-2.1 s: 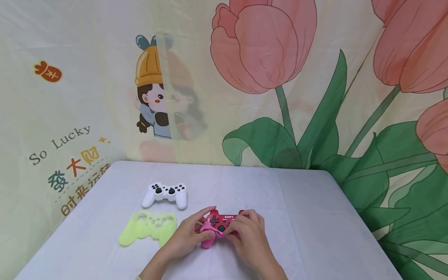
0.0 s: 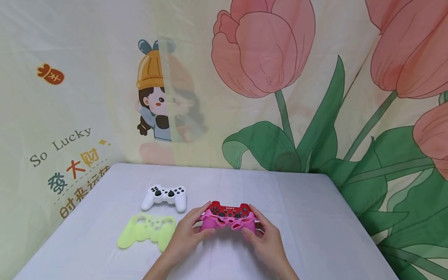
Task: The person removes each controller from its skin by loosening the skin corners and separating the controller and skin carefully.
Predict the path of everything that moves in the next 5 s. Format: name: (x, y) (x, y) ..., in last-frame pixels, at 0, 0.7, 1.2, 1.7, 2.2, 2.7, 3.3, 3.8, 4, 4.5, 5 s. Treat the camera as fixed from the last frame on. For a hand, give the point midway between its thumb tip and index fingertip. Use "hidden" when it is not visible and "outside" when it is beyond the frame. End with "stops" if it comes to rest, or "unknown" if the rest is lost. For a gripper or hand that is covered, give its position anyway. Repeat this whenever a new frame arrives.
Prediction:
red game controller: (229, 214) (230, 211) (230, 211) (230, 215) (229, 222) (228, 223) (230, 221) (228, 218) (229, 220) stops
pink silicone controller skin: (228, 222) (229, 218) (229, 219) (229, 222) (229, 229) (228, 230) (229, 231) (228, 225) (229, 227) (228, 230) (229, 234)
left hand: (211, 216) (210, 215) (212, 221) (211, 225) (211, 236) (210, 238) (211, 238) (212, 230) (214, 233) (214, 239) (214, 240)
right hand: (243, 217) (245, 216) (246, 217) (244, 226) (243, 235) (243, 240) (244, 238) (239, 235) (241, 235) (241, 239) (243, 239)

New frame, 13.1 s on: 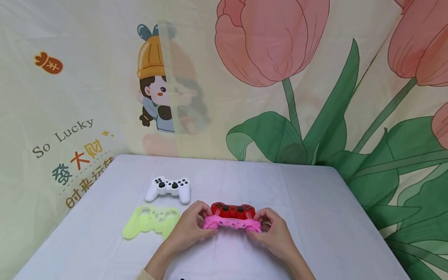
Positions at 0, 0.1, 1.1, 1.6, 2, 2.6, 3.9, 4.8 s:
red game controller: (232, 212) (232, 213) (232, 212) (232, 208) (232, 208) (233, 211) (235, 200) (235, 200)

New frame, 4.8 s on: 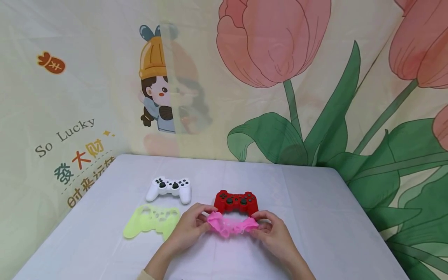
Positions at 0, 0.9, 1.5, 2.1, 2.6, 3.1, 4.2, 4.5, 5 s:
pink silicone controller skin: (232, 226) (234, 229) (234, 225) (232, 215) (233, 214) (231, 213) (230, 218) (232, 216) (230, 226)
left hand: (213, 220) (211, 223) (210, 219) (206, 210) (208, 208) (206, 207) (208, 207) (209, 207) (214, 216)
right hand: (249, 227) (251, 234) (251, 223) (254, 218) (254, 214) (253, 214) (249, 219) (251, 216) (242, 223)

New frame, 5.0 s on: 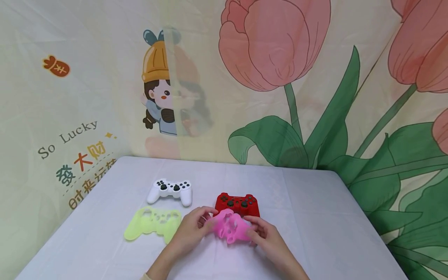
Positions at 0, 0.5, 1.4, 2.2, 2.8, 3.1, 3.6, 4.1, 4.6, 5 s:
red game controller: (237, 203) (237, 203) (237, 203) (237, 203) (237, 203) (237, 203) (237, 206) (237, 205) (247, 197) (268, 190)
pink silicone controller skin: (232, 227) (232, 232) (295, 222) (306, 229) stops
left hand: (215, 218) (214, 219) (269, 213) (282, 218) (256, 203) (231, 191) (222, 201) (223, 206) (232, 199) (253, 191)
right hand: (243, 225) (248, 227) (316, 223) (324, 228) (315, 216) (289, 207) (254, 207) (247, 208) (258, 201) (279, 193)

